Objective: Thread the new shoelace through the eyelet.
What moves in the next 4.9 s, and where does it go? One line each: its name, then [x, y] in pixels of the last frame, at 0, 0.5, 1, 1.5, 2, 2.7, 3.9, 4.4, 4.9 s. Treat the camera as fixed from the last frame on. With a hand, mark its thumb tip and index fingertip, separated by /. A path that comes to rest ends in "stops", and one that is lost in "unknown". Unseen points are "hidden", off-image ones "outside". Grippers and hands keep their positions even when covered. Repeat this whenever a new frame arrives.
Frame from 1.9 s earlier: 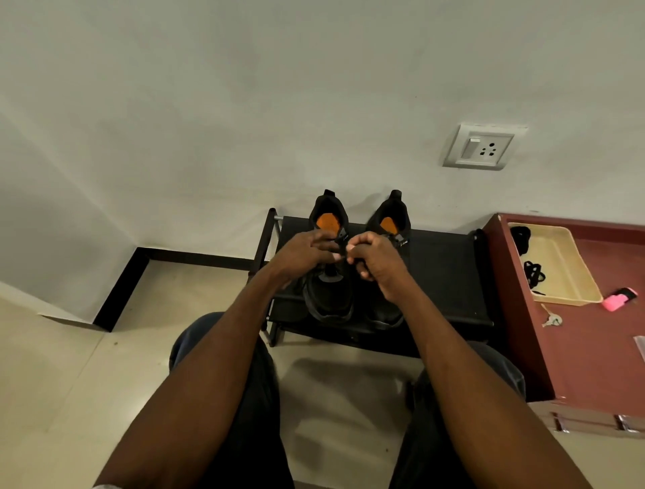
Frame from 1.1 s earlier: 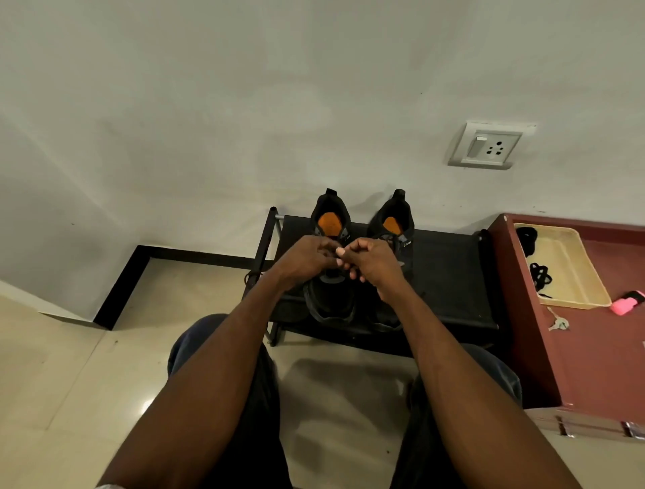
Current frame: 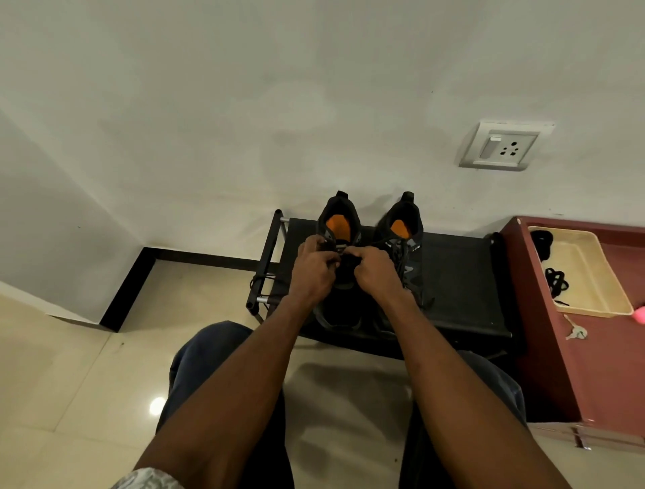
black shoelace: [341, 261] [343, 266] [344, 265] [349, 265] [348, 265] [343, 267] [354, 266] [385, 221] [384, 213]
left hand: [336, 262]/[338, 258] [339, 268]/[337, 266] [336, 267]/[330, 260] [347, 268]/[345, 269] [344, 269]/[319, 253] [339, 300]/[336, 245] [343, 296]/[342, 244] [344, 302]/[342, 245] [342, 303]/[341, 246]
right hand: [365, 266]/[342, 249] [366, 271]/[349, 243] [366, 275]/[368, 252] [365, 281]/[363, 257] [364, 281]/[362, 257] [348, 265]/[354, 272] [362, 274]/[363, 254] [421, 175]/[409, 188] [420, 160]/[407, 178]

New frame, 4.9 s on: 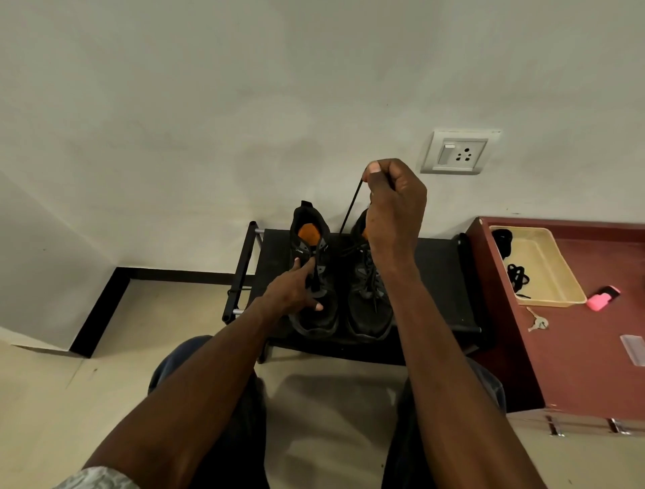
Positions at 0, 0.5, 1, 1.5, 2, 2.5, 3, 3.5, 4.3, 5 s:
black shoelace: [346, 220] [336, 269] [314, 277] [314, 278] [309, 289] [317, 257] [322, 259] [310, 264] stops
left hand: [318, 311]/[315, 254] [307, 283]/[298, 248] [296, 276]/[291, 288] [287, 275]/[281, 285] [305, 293]/[307, 307] [310, 262]/[318, 252] [314, 265]/[314, 243] [249, 263]/[247, 260] [295, 264]/[303, 267] [313, 259]/[312, 257]
right hand: [375, 169]/[365, 186] [375, 253]/[375, 249] [334, 280]/[335, 284] [341, 280]/[344, 288] [314, 273]/[316, 286] [324, 235]/[325, 232] [332, 253]/[331, 254] [354, 258]/[344, 262] [321, 255]/[316, 243] [314, 250]/[315, 258]

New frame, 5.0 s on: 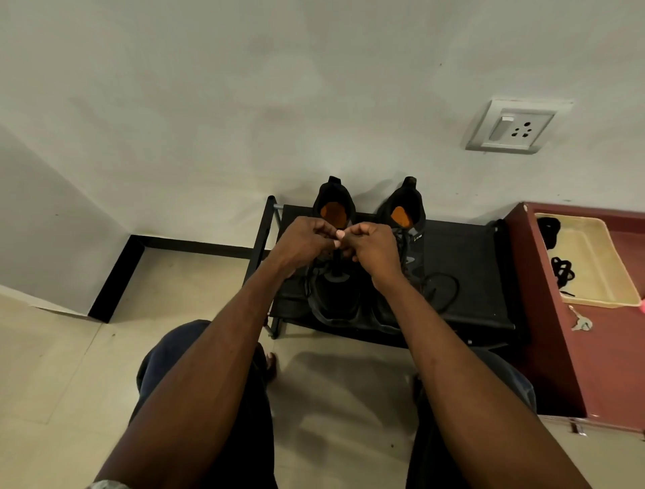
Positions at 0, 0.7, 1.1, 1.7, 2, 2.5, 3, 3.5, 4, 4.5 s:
black shoelace: [338, 245] [347, 249] [347, 250] [349, 252] [352, 252] [346, 258] [368, 207] [379, 241] [361, 257] [392, 193]
left hand: [339, 243]/[339, 240] [343, 252]/[345, 252] [342, 254]/[343, 254] [346, 250]/[342, 246] [350, 258]/[327, 240] [339, 282]/[341, 233] [345, 282]/[340, 232] [345, 284]/[339, 232] [344, 280]/[341, 231] [344, 287]/[340, 235]
right hand: [341, 232]/[341, 241] [364, 243]/[358, 224] [362, 248]/[354, 221] [361, 251]/[363, 224] [361, 257]/[357, 242] [348, 254]/[352, 258] [389, 190]/[385, 188] [441, 201]/[450, 213] [367, 256]/[373, 261] [433, 147]/[431, 148]

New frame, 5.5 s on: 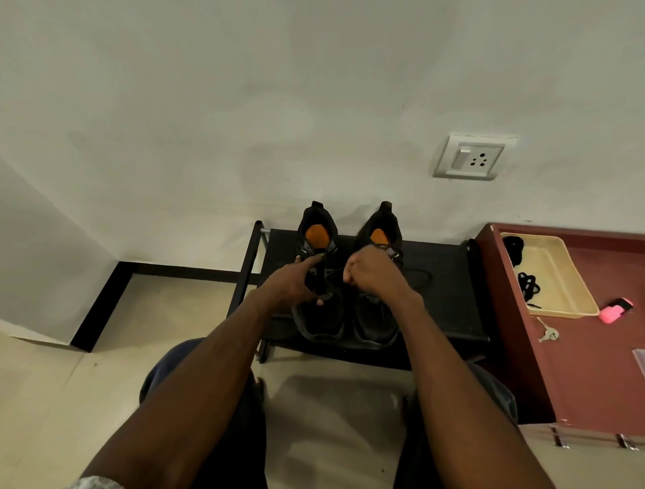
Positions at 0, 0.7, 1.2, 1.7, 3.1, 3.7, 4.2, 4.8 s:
black shoelace: [343, 274] [339, 278] [323, 272] [320, 269] [317, 264] [319, 265] [313, 273] [313, 271]
left hand: [322, 303]/[322, 255] [322, 301]/[322, 254] [300, 254]/[313, 261] [316, 273]/[331, 257] [311, 261]/[307, 261] [305, 255]/[308, 253] [296, 270]/[302, 267] [295, 271]/[303, 270]
right hand: [360, 274]/[358, 280] [352, 283]/[358, 282] [330, 274]/[328, 282] [335, 241]/[323, 246] [323, 263]/[320, 250] [329, 264]/[325, 270] [327, 275]/[322, 280] [326, 272]/[320, 276]

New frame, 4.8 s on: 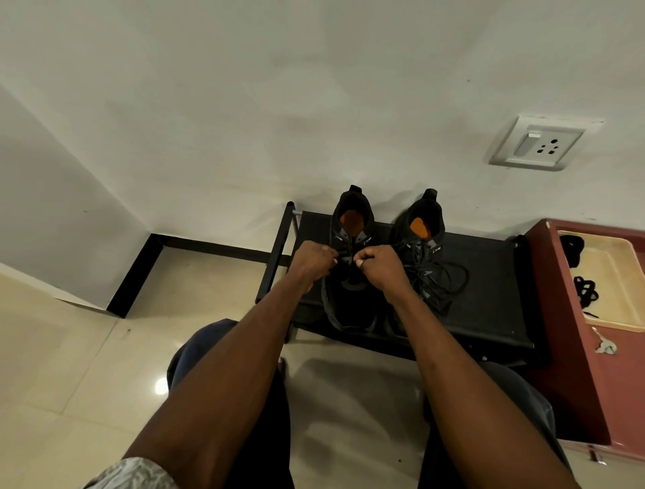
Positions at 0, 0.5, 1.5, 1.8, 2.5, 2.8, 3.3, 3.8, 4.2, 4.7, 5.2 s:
black shoelace: [346, 259] [346, 260] [344, 247] [304, 192] [346, 256] [320, 204] [324, 186] [318, 251] [354, 262] stops
left hand: [327, 258]/[335, 257] [329, 260]/[334, 259] [318, 228]/[325, 228] [241, 130]/[240, 125] [332, 252]/[330, 261] [297, 176]/[296, 164] [306, 149]/[291, 143] [263, 227]/[251, 211] [348, 263]/[342, 262] [340, 259]/[336, 263] [331, 257]/[324, 253]
right hand: [360, 261]/[353, 265] [355, 263]/[357, 260] [375, 260]/[357, 232] [379, 260]/[360, 233] [369, 253]/[357, 233] [339, 274]/[358, 233] [342, 280]/[364, 234] [362, 269]/[365, 226] [363, 265]/[370, 272] [377, 264]/[383, 271] [387, 262]/[399, 268]

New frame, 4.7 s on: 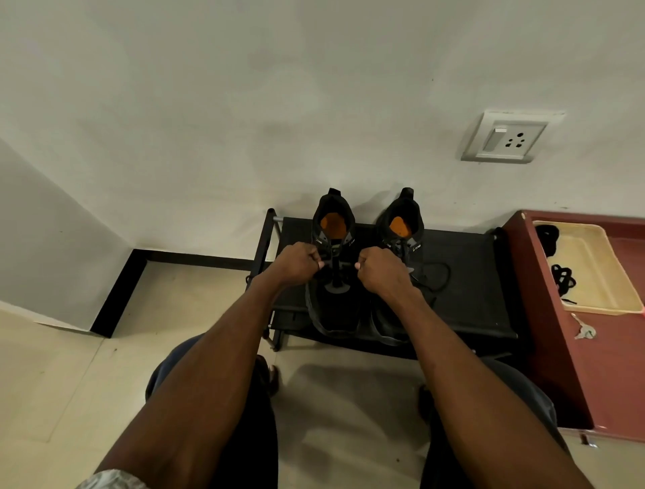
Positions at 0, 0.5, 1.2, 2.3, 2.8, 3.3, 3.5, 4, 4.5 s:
black shoelace: [339, 264] [339, 264] [349, 241] [336, 252] [335, 250] [330, 256] [328, 261] [328, 261] [335, 257]
left hand: [321, 264]/[318, 268] [312, 262]/[306, 259] [325, 241]/[330, 243] [332, 247]/[330, 244] [330, 242]/[330, 235] [311, 245]/[318, 247] [314, 257]/[318, 256] [308, 252]/[314, 244] [314, 245]/[331, 232]
right hand: [359, 266]/[365, 273] [368, 264]/[380, 269] [375, 231]/[375, 238] [335, 256]/[330, 249] [335, 247]/[331, 245] [344, 257]/[338, 262] [346, 260]/[342, 270] [343, 255]/[347, 266] [349, 262]/[346, 268]

